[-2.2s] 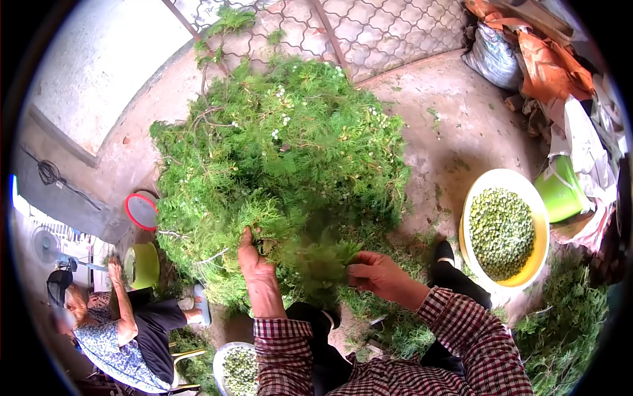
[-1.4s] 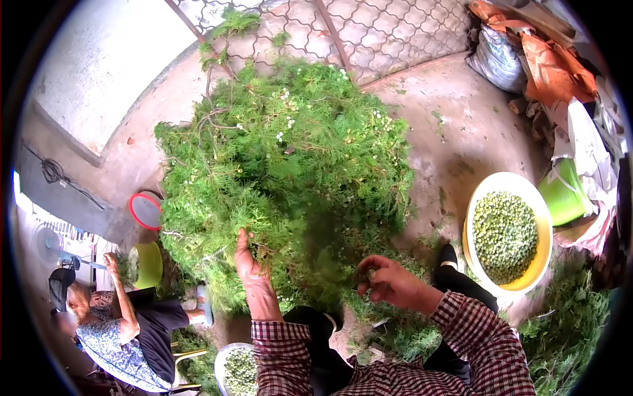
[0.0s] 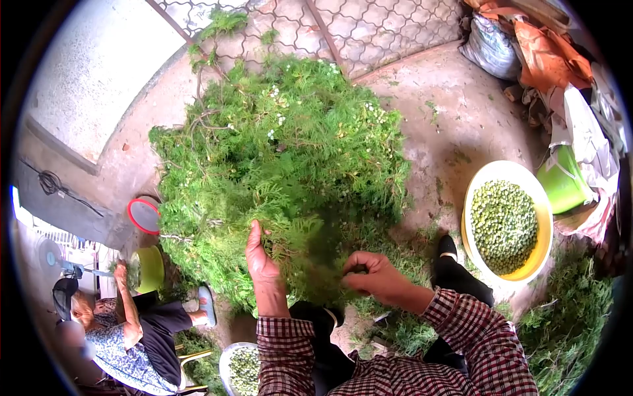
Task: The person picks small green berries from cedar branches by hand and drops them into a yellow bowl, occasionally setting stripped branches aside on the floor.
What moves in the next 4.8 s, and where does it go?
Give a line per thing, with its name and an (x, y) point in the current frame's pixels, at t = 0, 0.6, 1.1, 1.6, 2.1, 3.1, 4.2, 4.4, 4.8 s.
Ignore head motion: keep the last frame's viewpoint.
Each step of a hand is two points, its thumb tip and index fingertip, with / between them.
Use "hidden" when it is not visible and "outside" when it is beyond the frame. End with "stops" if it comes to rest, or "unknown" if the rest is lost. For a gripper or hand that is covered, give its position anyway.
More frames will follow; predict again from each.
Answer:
large cedar branch: (282, 230) (290, 210) (291, 225) (284, 270) (352, 237) (475, 280) (497, 267) (505, 267) (531, 261)
left hand: (254, 220)/(264, 225) (267, 218)/(274, 219) (263, 237)/(273, 227) (328, 310)/(328, 297) (381, 337)/(376, 331) (409, 372)/(400, 335) (409, 369)/(408, 352) (411, 351)/(409, 331) (379, 354)/(379, 350)
right hand: (344, 281)/(344, 277) (376, 288)/(374, 287) (503, 202)/(506, 192) (540, 213)/(535, 211) (510, 272)/(505, 244) (462, 316)/(468, 290) (493, 297)/(491, 264) (491, 303)/(492, 270) (512, 287)/(515, 272)

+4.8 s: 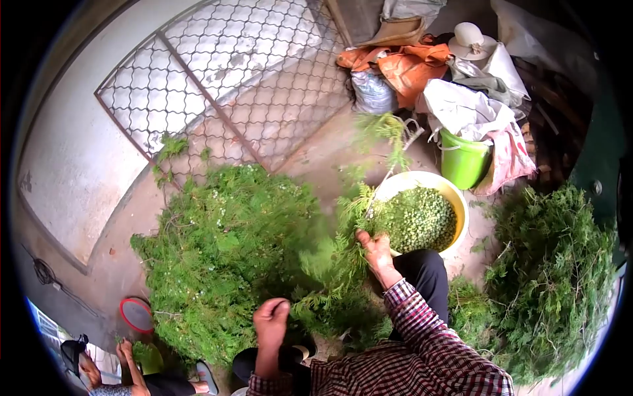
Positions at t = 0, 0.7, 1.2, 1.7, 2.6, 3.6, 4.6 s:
large cedar branch: (366, 213) (301, 215) (283, 222) (282, 227) (292, 244) (304, 267) (352, 237)
left hand: (288, 305)/(287, 302) (272, 267)/(274, 265) (245, 264)/(249, 260) (241, 264)/(251, 258) (239, 268)/(243, 266) (322, 282)/(322, 276) (300, 315)/(303, 315)
right hand: (359, 234)/(362, 227) (342, 264)/(339, 239) (336, 285)/(332, 257) (334, 288)/(332, 263) (328, 289)/(329, 273) (317, 285)/(314, 272) (405, 214)/(396, 215)

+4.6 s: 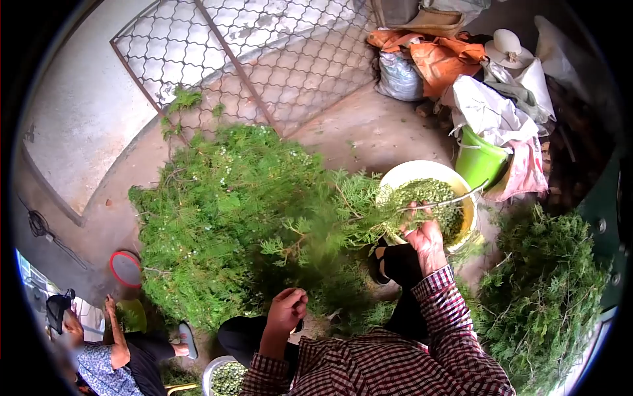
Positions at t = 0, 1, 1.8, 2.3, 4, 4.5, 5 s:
large cedar branch: (366, 216) (339, 242) (294, 257) (307, 262) (575, 209) (559, 243) (559, 243)
left hand: (298, 291)/(302, 292) (356, 301)/(361, 297) (312, 278)/(309, 272) (319, 288)/(324, 285) (297, 293)/(301, 290) (335, 205)/(352, 209) (283, 216)/(303, 221)
right hand: (425, 202)/(415, 202) (354, 229)/(345, 225) (302, 278)/(306, 246) (313, 264)/(313, 250) (585, 241)/(592, 240) (511, 266)/(498, 267) (500, 245)/(489, 245)

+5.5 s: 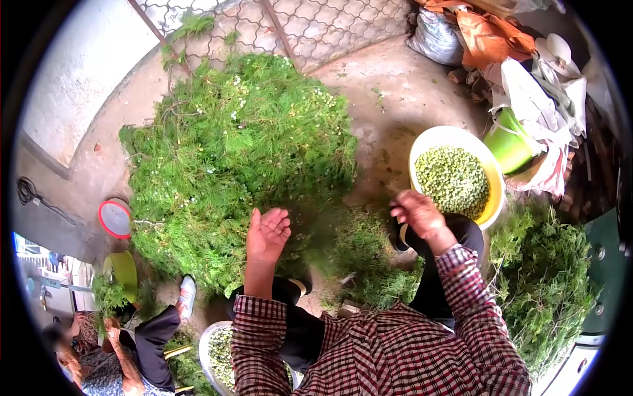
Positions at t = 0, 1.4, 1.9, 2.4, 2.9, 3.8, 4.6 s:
small cedar sprig: hidden (342, 215) (307, 201) (268, 215) (272, 217) (256, 217) (296, 190)
left hand: (255, 209)/(277, 211) (265, 197)/(277, 201) (306, 224)/(307, 206) (251, 200)/(256, 197) (241, 197)/(245, 194) (218, 203)/(226, 201) (284, 202)/(289, 199)
right hand: (402, 198)/(397, 198) (339, 219)/(342, 216) (307, 206)/(300, 196) (321, 205)/(319, 195) (300, 236)/(298, 232) (310, 248)/(305, 242) (300, 232)/(310, 217)

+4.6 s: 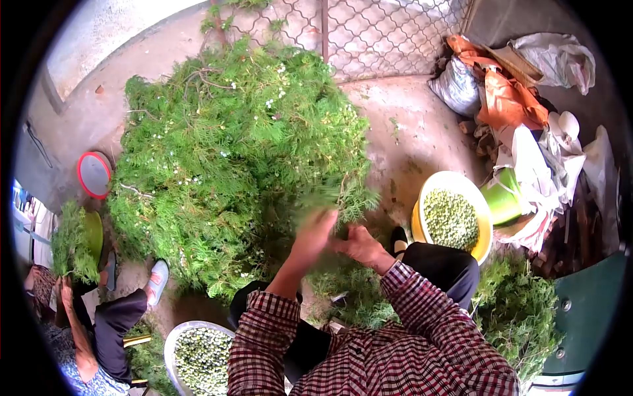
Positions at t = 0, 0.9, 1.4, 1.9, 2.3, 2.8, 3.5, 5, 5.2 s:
left hand: (331, 212)/(334, 210) (319, 210)/(323, 207) (322, 207)/(325, 207) (322, 208)/(323, 212) (319, 213)/(321, 213) (310, 214)/(312, 214) (308, 214)/(311, 214) (305, 211)/(311, 212) (318, 223)/(317, 218)
right hand: (334, 246)/(342, 232) (364, 262)/(362, 255) (364, 250)/(363, 249) (355, 232)/(356, 230) (333, 244)/(335, 242) (332, 241)/(330, 240) (323, 248)/(326, 246) (324, 267)/(330, 268) (334, 251)/(337, 255)

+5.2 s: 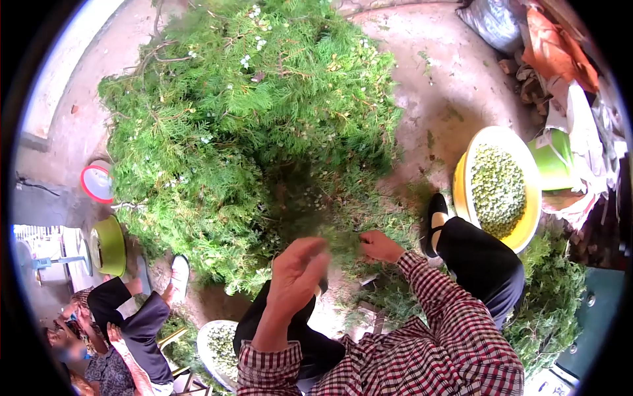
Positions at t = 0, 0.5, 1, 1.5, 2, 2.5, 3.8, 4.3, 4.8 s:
handful of green berries: hidden (369, 270) (379, 297) (373, 294) (386, 300) (377, 296) hidden hidden hidden
left hand: (325, 256)/(325, 242) (365, 292)/(365, 261) (359, 296)/(354, 300) (354, 304)/(356, 308) (328, 276)/(334, 281) (372, 307)/(378, 292) (293, 268)/(301, 253) (303, 264)/(309, 250) (312, 255)/(320, 244)
right hand: (358, 247)/(363, 250) (363, 284)/(362, 269) (370, 287)/(363, 284) (368, 298)/(365, 297) (403, 276)/(373, 282) (398, 265)/(359, 262) (376, 269)/(372, 249) (383, 264)/(384, 260) (383, 259)/(386, 254)

